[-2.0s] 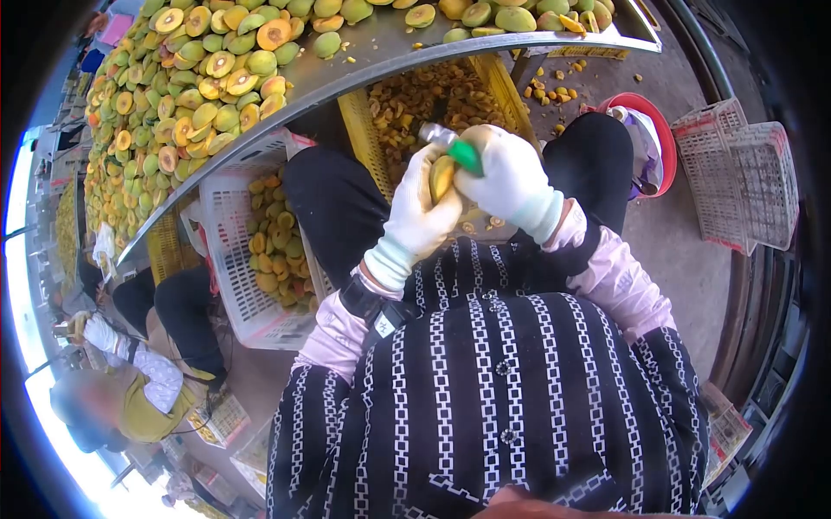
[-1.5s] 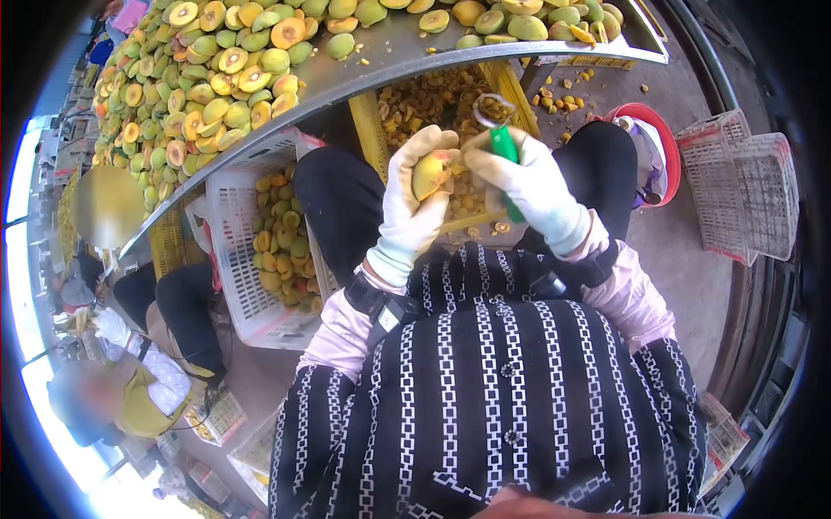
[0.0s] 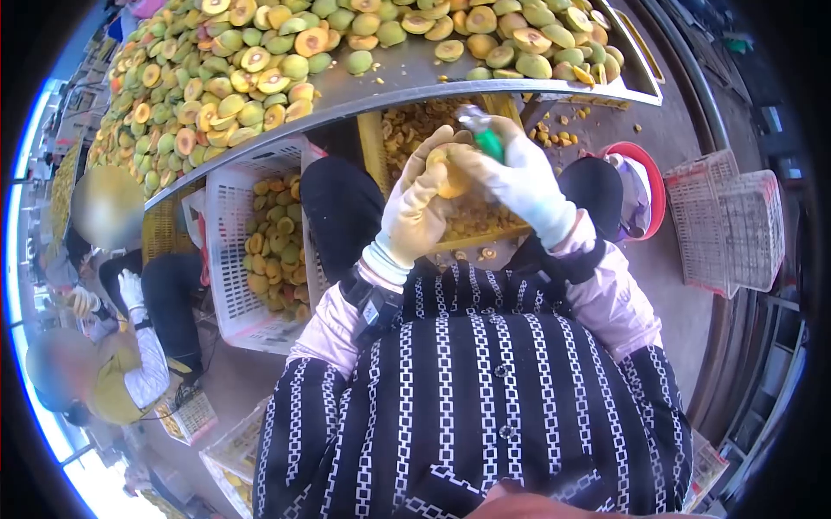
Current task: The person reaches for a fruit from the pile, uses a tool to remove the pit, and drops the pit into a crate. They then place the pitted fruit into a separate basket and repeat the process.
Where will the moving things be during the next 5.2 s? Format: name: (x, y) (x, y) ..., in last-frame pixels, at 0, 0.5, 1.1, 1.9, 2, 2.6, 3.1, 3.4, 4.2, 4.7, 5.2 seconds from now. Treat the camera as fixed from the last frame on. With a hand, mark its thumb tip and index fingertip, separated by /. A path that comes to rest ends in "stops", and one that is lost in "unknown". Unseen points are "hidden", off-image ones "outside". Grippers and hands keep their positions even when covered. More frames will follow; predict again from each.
green-handled pitting tool: (486, 138) (520, 215) (462, 194) (475, 197) (480, 197) (477, 182) (479, 216) (491, 194) (468, 162) (457, 194) (453, 194)
yellow-green peach half: (448, 173) (254, 252) hidden hidden hidden hidden hidden hidden hidden hidden hidden
yellow-green peach half: hidden hidden (261, 80) (277, 118) (317, 138) (347, 174) (431, 196) (441, 201) (404, 134) (403, 172) (421, 179)
left hand: (428, 163)/(443, 129) (266, 245)/(253, 234) (271, 87)/(259, 70) (264, 117)/(272, 107) (285, 139)/(304, 125) (306, 155)/(341, 119) (378, 160)/(430, 140) (422, 171)/(438, 144) (387, 122)/(405, 109) (360, 143)/(395, 123) (369, 153)/(413, 136)
right hand: (462, 155)/(472, 131) (506, 193)/(501, 195) (460, 202)/(462, 199) (482, 211)/(470, 185) (483, 209)/(471, 183) (483, 200)/(475, 174) (493, 234)/(485, 197) (471, 224)/(476, 166) (458, 185)/(447, 167) (464, 212)/(462, 161) (462, 216)/(462, 173)

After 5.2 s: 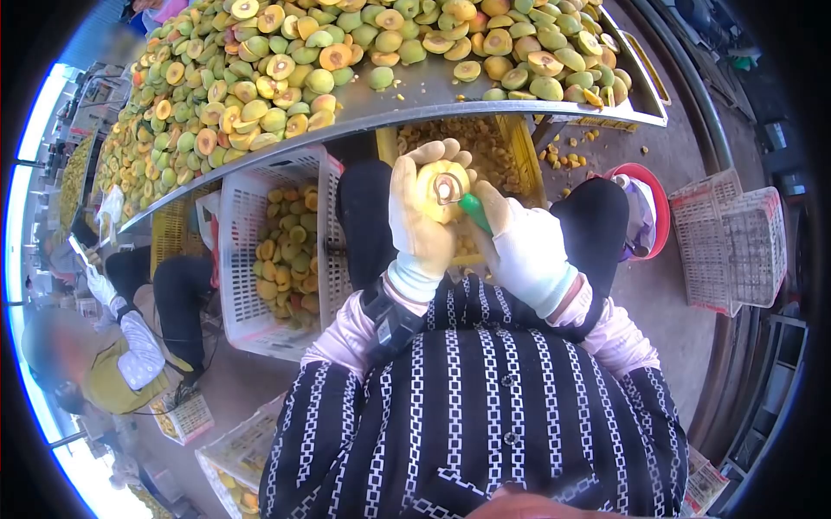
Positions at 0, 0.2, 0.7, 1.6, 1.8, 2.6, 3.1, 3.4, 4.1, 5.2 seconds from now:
green-handled pitting tool: (470, 205) (469, 203) (469, 204) (464, 209) (459, 213) (444, 219) (446, 214) (456, 221) (477, 203) (506, 204)
yellow-green peach half: (441, 189) (442, 189) (443, 196) (439, 190) (441, 189) (427, 191) (429, 189) (439, 198) (438, 193) (473, 212)
left hand: (395, 162)/(435, 149) (394, 165)/(435, 147) (394, 171)/(438, 157) (405, 165)/(440, 155) (405, 166)/(442, 159) (399, 163)/(428, 160) (398, 161)/(431, 160) (412, 164)/(446, 171) (408, 170)/(432, 164) (444, 191)/(467, 180)
right hand: (477, 227)/(480, 186) (477, 225)/(481, 186) (475, 228)/(485, 206) (455, 237)/(467, 208) (458, 242)/(466, 208) (442, 250)/(447, 254) (440, 243)/(444, 243) (455, 252)/(457, 255) (481, 214)/(489, 221) (502, 217)/(512, 204)

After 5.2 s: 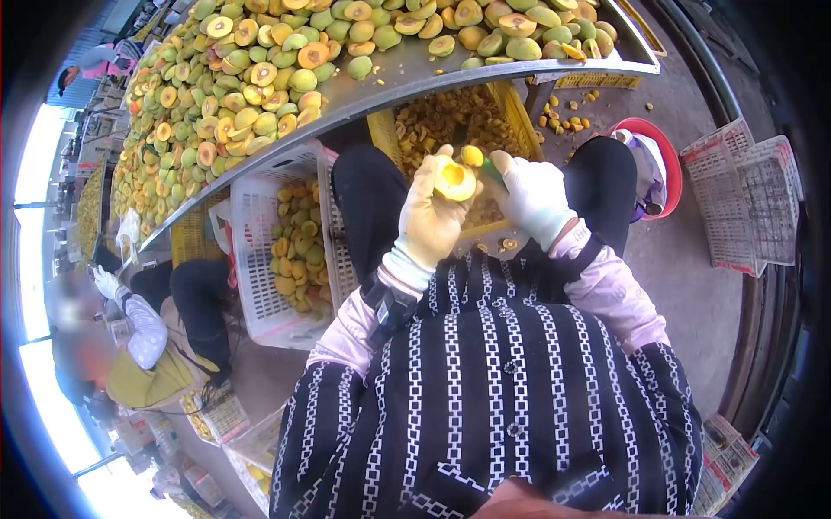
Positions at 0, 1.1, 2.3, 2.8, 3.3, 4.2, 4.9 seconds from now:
green-handled pitting tool: (491, 169) (494, 150) (514, 157) (475, 181) (501, 162) (473, 170) (475, 148)
yellow-green peach half: (453, 180) (465, 178) (446, 183) (440, 186) (324, 215) hidden hidden
yellow-green peach half: hidden hidden hidden hidden hidden (295, 78) (388, 130)
left hand: (419, 163)/(444, 149) (437, 172)/(454, 152) (450, 184)/(435, 152) (444, 185)/(429, 156) (327, 216)/(314, 196) (307, 73)/(285, 66) (345, 122)/(390, 99)
right hand: (488, 182)/(498, 168) (479, 164)/(485, 144) (504, 172)/(507, 150) (470, 192)/(470, 169) (499, 174)/(503, 153) (477, 180)/(473, 163) (469, 175)/(466, 124)

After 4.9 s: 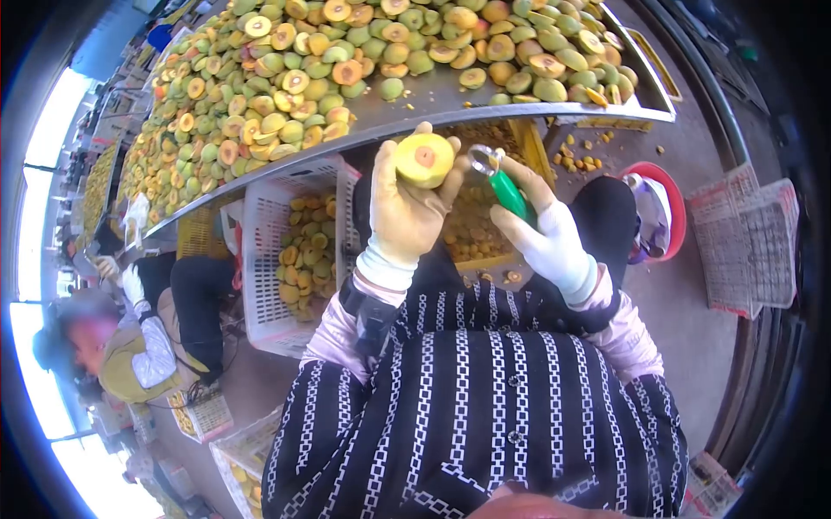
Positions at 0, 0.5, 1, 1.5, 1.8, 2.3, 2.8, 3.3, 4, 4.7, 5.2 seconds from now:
green-handled pitting tool: (504, 188) (505, 172) (512, 206) (487, 219) (492, 228) (486, 254) (484, 245) (477, 244) (467, 254) (507, 175) (501, 215)
yellow-green peach half: (423, 160) (470, 196) (451, 188) (456, 211) (453, 215) (452, 244) (451, 230) (448, 233) (445, 241) (459, 209) (456, 203)
left hand: (384, 146)/(429, 130) (426, 186)/(465, 158) (398, 169)/(459, 154) (409, 176)/(468, 170) (402, 175)/(473, 182) (438, 183)/(479, 229) (464, 216)/(445, 167) (413, 190)/(464, 202) (421, 186)/(461, 219) (427, 187)/(472, 176) (422, 181)/(459, 155)
right hand: (496, 212)/(498, 164) (492, 192)/(488, 172) (508, 230)/(512, 180) (508, 248)/(484, 213) (492, 264)/(466, 217) (497, 278)/(462, 243) (490, 267)/(485, 223) (489, 273)/(484, 227) (469, 271)/(475, 255) (490, 198)/(490, 176) (495, 231)/(501, 189)

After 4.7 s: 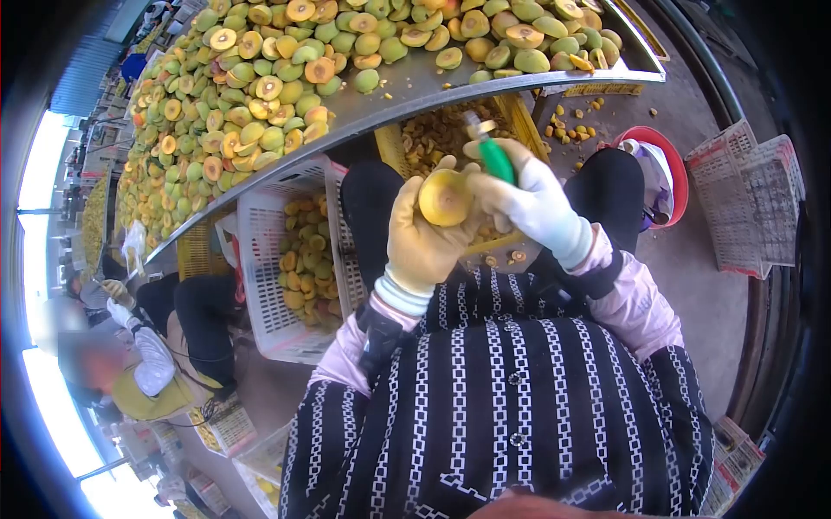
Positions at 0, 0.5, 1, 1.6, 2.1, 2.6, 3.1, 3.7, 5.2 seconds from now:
green-handled pitting tool: (492, 154) (490, 199) (480, 215) (527, 129) (474, 189) (475, 221) (470, 205) (451, 223) (433, 229)
yellow-green peach half: (445, 197) (440, 192) (454, 209) (413, 152) (441, 181) (443, 207) (439, 199) (429, 208) (418, 203)
left hand: (409, 178)/(456, 160) (401, 173)/(437, 140) (409, 181)/(456, 160) (364, 143)/(401, 114) (390, 161)/(434, 132) (392, 176)/(444, 165) (415, 176)/(436, 166) (395, 183)/(433, 175) (388, 187)/(412, 174)
right hand: (477, 182)/(475, 158) (486, 217)/(487, 171) (468, 233)/(458, 183) (509, 155)/(515, 129) (476, 208)/(480, 173) (484, 243)/(489, 226) (472, 229)/(482, 208) (461, 248)/(466, 224) (431, 263)/(446, 266)

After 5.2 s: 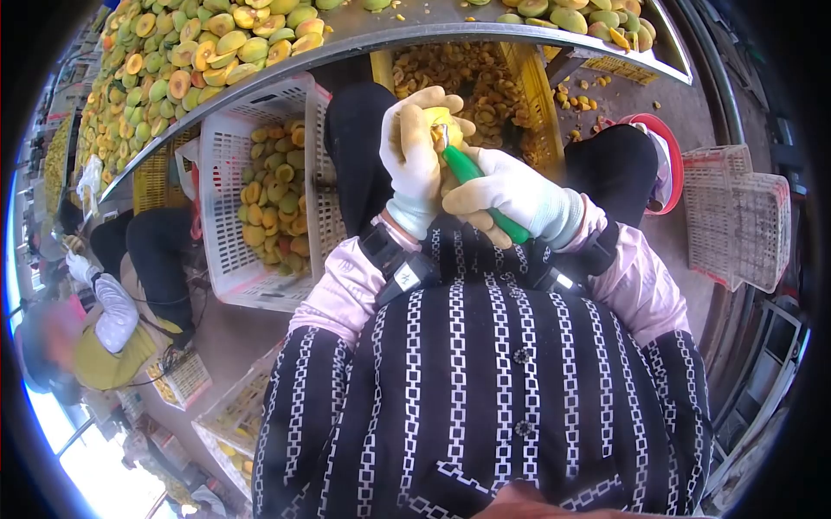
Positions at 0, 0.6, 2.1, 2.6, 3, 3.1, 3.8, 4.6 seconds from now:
green-handled pitting tool: (461, 165) (459, 159) (522, 101) (531, 147) (533, 125) (532, 129) (495, 133) (517, 121)
yellow-green peach half: (440, 131) (446, 130) (492, 139) (460, 142) (445, 148) (416, 147) hidden hidden
green-skinned peach half: (375, 4) (375, 4) (375, 4) (375, 4) (375, 4) (375, 4) outside (434, 83)
left hand: (408, 106)/(435, 98) (417, 94)/(450, 94) (482, 142)/(488, 108) (461, 137)/(447, 113) (446, 142)/(435, 120) (410, 141)/(402, 123) outside (383, 46)/(453, 38)
right hand: (454, 205)/(468, 211) (458, 201)/(463, 191) (510, 114)/(505, 106) (523, 162)/(528, 123) (529, 138)/(533, 117) (525, 140)/(530, 117) (500, 145)/(497, 129) (517, 145)/(520, 91)

